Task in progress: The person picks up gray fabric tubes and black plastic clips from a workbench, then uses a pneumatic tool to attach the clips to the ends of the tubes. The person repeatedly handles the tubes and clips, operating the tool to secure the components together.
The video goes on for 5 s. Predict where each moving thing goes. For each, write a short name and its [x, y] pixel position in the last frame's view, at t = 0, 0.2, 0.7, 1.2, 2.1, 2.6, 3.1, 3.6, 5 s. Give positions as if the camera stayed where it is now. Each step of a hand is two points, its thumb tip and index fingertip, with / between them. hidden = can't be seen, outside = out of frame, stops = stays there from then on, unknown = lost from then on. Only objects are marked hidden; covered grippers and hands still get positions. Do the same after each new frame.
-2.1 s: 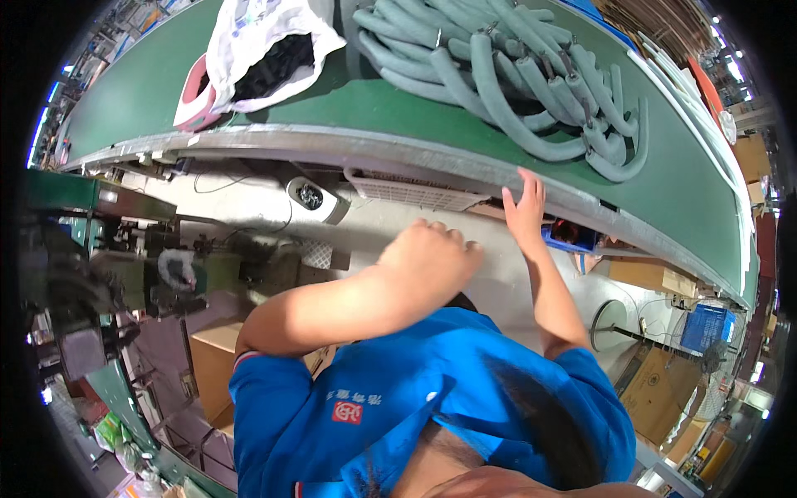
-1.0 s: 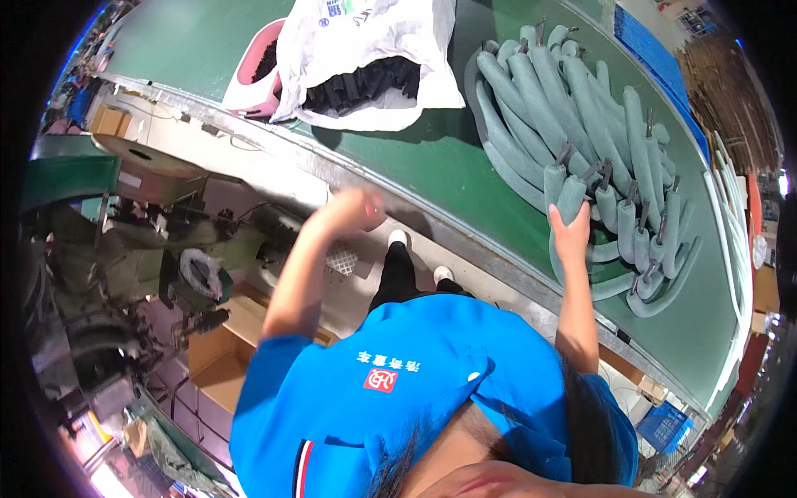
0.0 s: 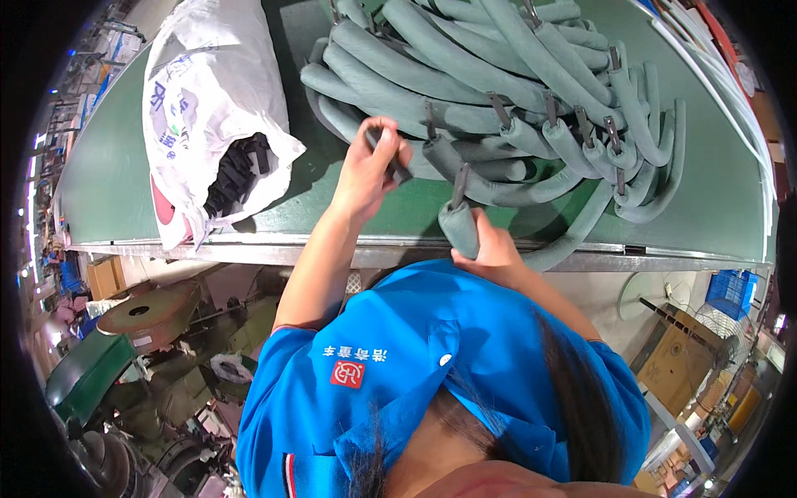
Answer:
gray fabric tube: [533, 261] [539, 261] [532, 271] [521, 281] [499, 258] stops
gray fabric tube: [504, 194] [504, 194] [504, 194] [504, 194] [504, 194] [505, 220] [516, 224] [517, 223] [510, 220]
black plastic clip: [389, 154] [422, 148] [459, 151] [444, 180] [407, 148] stops
black plastic clip: hidden hidden hidden hidden hidden [369, 144] [421, 108] [432, 118] [424, 149]
left hand: [392, 132]/[396, 130] [419, 124]/[421, 131] [468, 139]/[462, 135] [465, 174]/[451, 165] [267, 157]/[252, 154] [355, 127]/[367, 115] [412, 102]/[428, 70] [415, 85]/[434, 87] [273, 140]/[264, 141]
right hand: [453, 253]/[466, 213] [456, 265]/[463, 227] [459, 282]/[463, 239] [446, 289]/[449, 255] [470, 191]/[485, 166] [463, 203]/[474, 177] [457, 227]/[469, 201] [460, 224]/[470, 197] [455, 208]/[463, 185]

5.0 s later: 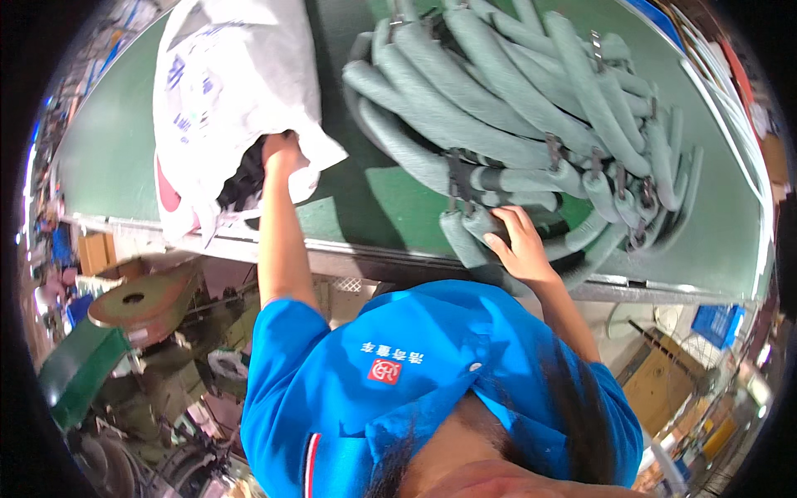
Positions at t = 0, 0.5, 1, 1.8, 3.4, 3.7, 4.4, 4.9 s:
gray fabric tube: [570, 182] [565, 190] [571, 217] [569, 229] [566, 222] stops
gray fabric tube: [603, 199] [603, 199] [603, 199] [603, 199] [603, 199] [603, 199] [583, 215] [590, 225]
black plastic clip: hidden [460, 181] [520, 179] [523, 205] [524, 192] stops
black plastic clip: hidden hidden hidden hidden hidden hidden [549, 163] [566, 171]
left hand: [293, 134]/[282, 134] [472, 192]/[474, 180] [524, 188]/[534, 178] [517, 218]/[533, 202] [374, 211]/[367, 200] [396, 200]/[401, 188] [549, 152]/[548, 146] [538, 133]/[554, 150]
right hand: [487, 237]/[497, 213] [539, 183]/[554, 160] [530, 199]/[544, 195] [525, 217]/[532, 205] [526, 228]/[542, 208] [538, 229]/[553, 210] [560, 199]/[573, 178] [565, 211]/[575, 197]

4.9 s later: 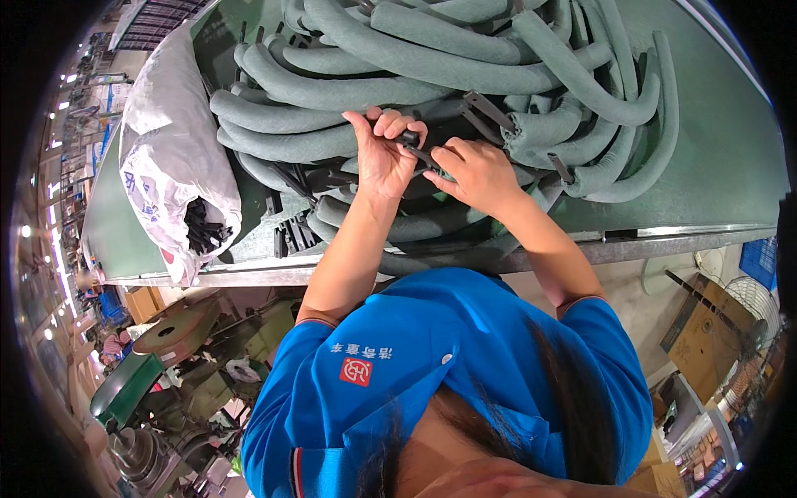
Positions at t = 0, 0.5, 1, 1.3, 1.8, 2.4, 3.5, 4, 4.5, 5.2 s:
gray fabric tube: [486, 181] [486, 177] [486, 179] [470, 167] stops
gray fabric tube: [548, 156] [548, 156] [548, 156] [548, 156] [548, 156] [548, 156] [548, 156] [548, 156] [548, 156] [558, 171]
black plastic clip: hidden hidden hidden hidden [398, 126] [443, 101] [471, 112] [481, 112] stops
black plastic clip: hidden hidden hidden hidden hidden hidden hidden hidden [246, 223] [449, 114]
left hand: [342, 115]/[369, 122] [381, 114]/[390, 134] [260, 193]/[251, 191] [271, 204]/[263, 202] [387, 121]/[375, 100] [412, 65]/[427, 93] [430, 75]/[446, 92] [275, 243]/[266, 236] [248, 218]/[247, 208] [404, 78]/[429, 96]
right hand: [433, 176]/[438, 155] [433, 171]/[444, 162] [436, 177]/[442, 158] [447, 182]/[446, 169] [492, 139]/[501, 125] [492, 142]/[506, 131] [498, 143]/[509, 131] [482, 165]/[474, 145] [489, 159]/[488, 127] [488, 146]/[489, 136]

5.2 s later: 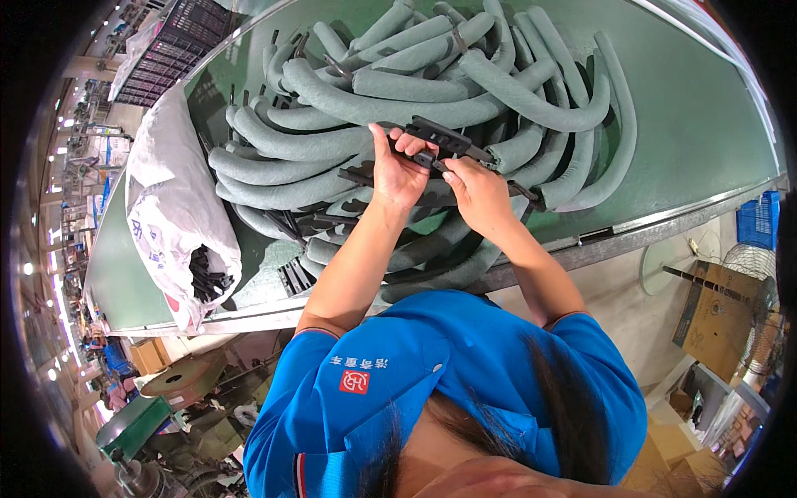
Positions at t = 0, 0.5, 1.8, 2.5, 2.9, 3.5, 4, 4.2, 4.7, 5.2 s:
gray fabric tube: [610, 184] [610, 184] [604, 179] [613, 206] [611, 201] [609, 197] [613, 171] stops
gray fabric tube: [548, 116] [548, 116] [548, 116] [548, 116] [548, 116] [548, 116] [567, 152] [574, 166] [557, 193] [563, 239]
black plastic clip: [415, 154] [427, 170] [441, 169] [441, 169] [441, 169] [441, 169] [441, 169] [441, 169] [441, 169] hidden
black plastic clip: hidden hidden [245, 278] [480, 143] [470, 150] [483, 184] [456, 189] [446, 191] [446, 191] hidden
black plastic clip: hidden hidden hidden hidden hidden hidden hidden hidden [271, 278] [384, 203]
left hand: [369, 127]/[392, 139] [408, 135]/[409, 157] [256, 273]/[259, 272] [452, 98]/[475, 108] [429, 92]/[462, 123] [482, 140]/[471, 184] [405, 233]/[399, 204] [285, 252]/[275, 245] [288, 280]/[280, 274] [406, 178]/[408, 167]
right hand: [448, 175]/[448, 166] [453, 188]/[459, 170] [532, 201]/[537, 189] [499, 207]/[516, 203] [492, 206]/[510, 201] [480, 220]/[490, 209] [526, 144]/[542, 122] [529, 139]/[539, 135] [517, 177]/[526, 175] [499, 212]/[513, 211]

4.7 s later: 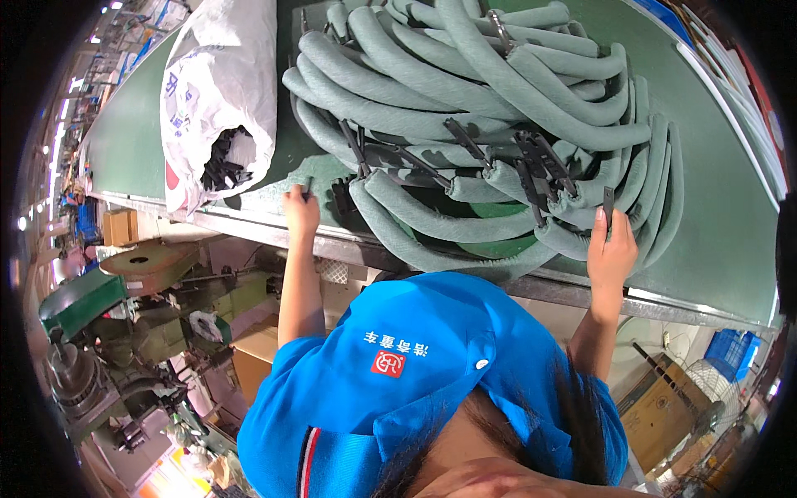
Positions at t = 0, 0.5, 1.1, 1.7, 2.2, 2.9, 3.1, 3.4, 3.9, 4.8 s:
gray fabric tube: [629, 243] [619, 282] [637, 287] [631, 266] hidden hidden hidden [625, 274] stops
gray fabric tube: [529, 100] [529, 100] [529, 100] [529, 100] [516, 79] [518, 158] [531, 154] [539, 156] [548, 161] [549, 160]
black plastic clip: [306, 189] [545, 175] [608, 200] [540, 223] [500, 231] stops
black plastic clip: hidden hidden hidden hidden hidden [320, 178] [372, 204] [366, 137] [395, 90] [397, 90]
left hand: [313, 199]/[307, 190] [535, 163]/[535, 155] [595, 134]/[578, 177] [526, 238]/[533, 208] [303, 184]/[296, 179] [308, 151]/[326, 135] [373, 180]/[401, 170] [388, 141]/[388, 109] [395, 104]/[387, 88] [378, 101]/[380, 85]
right hand: [601, 212]/[606, 214] [574, 232]/[584, 238] [580, 237]/[586, 242] [557, 239]/[568, 235] [450, 29]/[475, 2] [424, 85]/[448, 72] [440, 91]/[448, 77] [429, 117]/[442, 111] [403, 131]/[420, 124] [392, 138]/[413, 130]

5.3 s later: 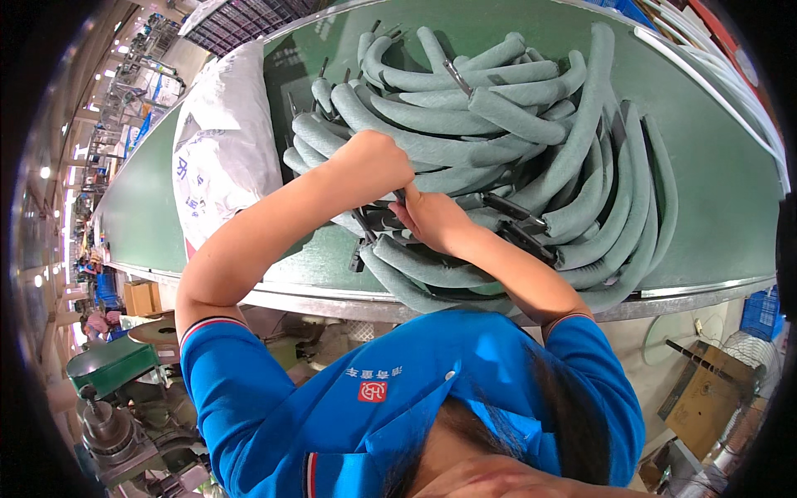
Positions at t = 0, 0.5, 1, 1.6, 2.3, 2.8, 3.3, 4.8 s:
gray fabric tube: [536, 129] [538, 133] [554, 178] [574, 189] [550, 189] hidden hidden hidden
black plastic clip: [398, 189] [415, 113] [415, 113] [415, 113] [415, 113] hidden hidden hidden
black plastic clip: hidden hidden [320, 230] [462, 129] [433, 160] hidden hidden hidden
left hand: [380, 176]/[387, 175] [355, 264]/[344, 252] [335, 230]/[332, 221] [423, 103]/[447, 100] [385, 234]/[381, 211] [357, 332]/[361, 324] [303, 430]/[305, 424] [299, 450]/[299, 447]
right hand: [393, 210]/[406, 192] [471, 109]/[484, 89] [483, 156]/[500, 150] [493, 174]/[514, 171] [536, 179]/[540, 161] [434, 292]/[429, 279] [259, 390]/[256, 391] [234, 369]/[238, 373]

